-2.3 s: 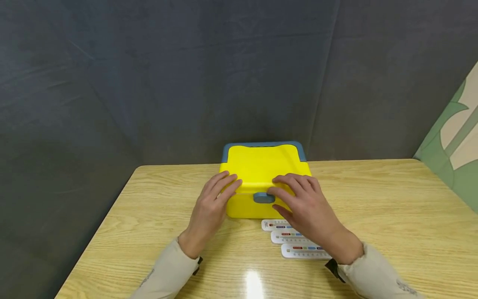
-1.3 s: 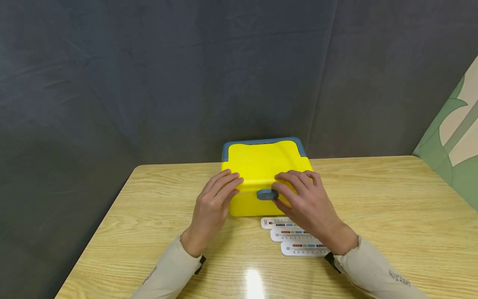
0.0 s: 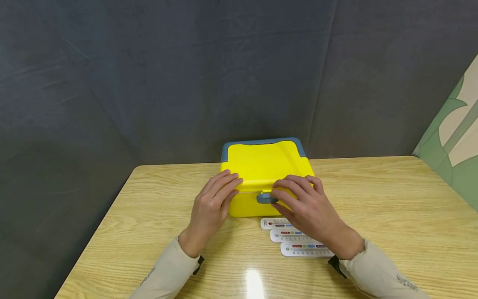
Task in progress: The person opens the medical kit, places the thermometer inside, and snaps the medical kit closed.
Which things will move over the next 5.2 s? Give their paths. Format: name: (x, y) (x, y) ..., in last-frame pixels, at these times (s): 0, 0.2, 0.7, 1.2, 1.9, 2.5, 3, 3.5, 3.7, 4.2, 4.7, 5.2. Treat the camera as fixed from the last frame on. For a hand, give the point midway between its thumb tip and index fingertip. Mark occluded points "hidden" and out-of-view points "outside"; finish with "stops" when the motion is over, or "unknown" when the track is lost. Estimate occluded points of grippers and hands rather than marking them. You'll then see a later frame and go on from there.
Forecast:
right hand: (277, 201) (279, 202) (278, 210) (278, 213) (290, 199) (316, 178) (311, 182) (311, 182) (312, 180) (312, 177) (316, 169) (315, 164)

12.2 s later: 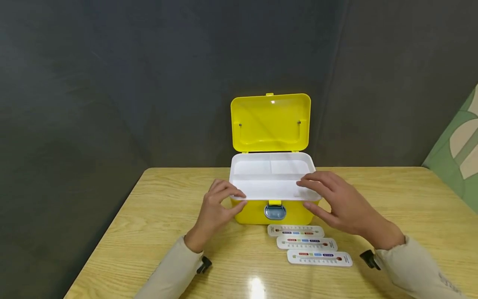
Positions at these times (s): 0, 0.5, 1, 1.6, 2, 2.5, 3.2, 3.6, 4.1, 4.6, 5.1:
white flat thermometer: (320, 258) (320, 258) (320, 258) (319, 257) (317, 260) (317, 260) (316, 263) (315, 264) (313, 253) (314, 246) (313, 244)
right hand: (308, 196) (313, 212) (314, 241) (318, 264) (317, 268) (319, 263) (321, 265) (318, 266) (318, 253) (319, 244) (319, 240)

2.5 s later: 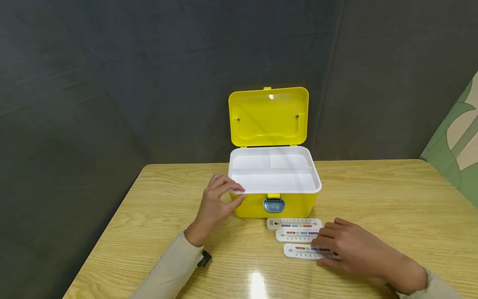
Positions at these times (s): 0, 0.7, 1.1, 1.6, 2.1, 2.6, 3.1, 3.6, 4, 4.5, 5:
white flat thermometer: (315, 252) (315, 255) (314, 256) (312, 245) (313, 238) (312, 236) (314, 229) (313, 228) (313, 227) (309, 222) (305, 208)
right hand: (318, 256) (319, 257) (317, 258) (317, 245) (318, 237) (317, 233) (321, 228) (319, 228) (320, 226) (316, 220) (313, 208)

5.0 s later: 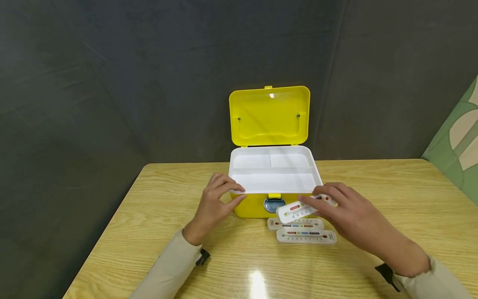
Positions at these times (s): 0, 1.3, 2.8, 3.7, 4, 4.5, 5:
white flat thermometer: (306, 208) (292, 179) (282, 183) (280, 186) stops
right hand: (314, 208) (308, 180) (298, 189) (297, 190) (295, 192) (297, 190) (302, 188)

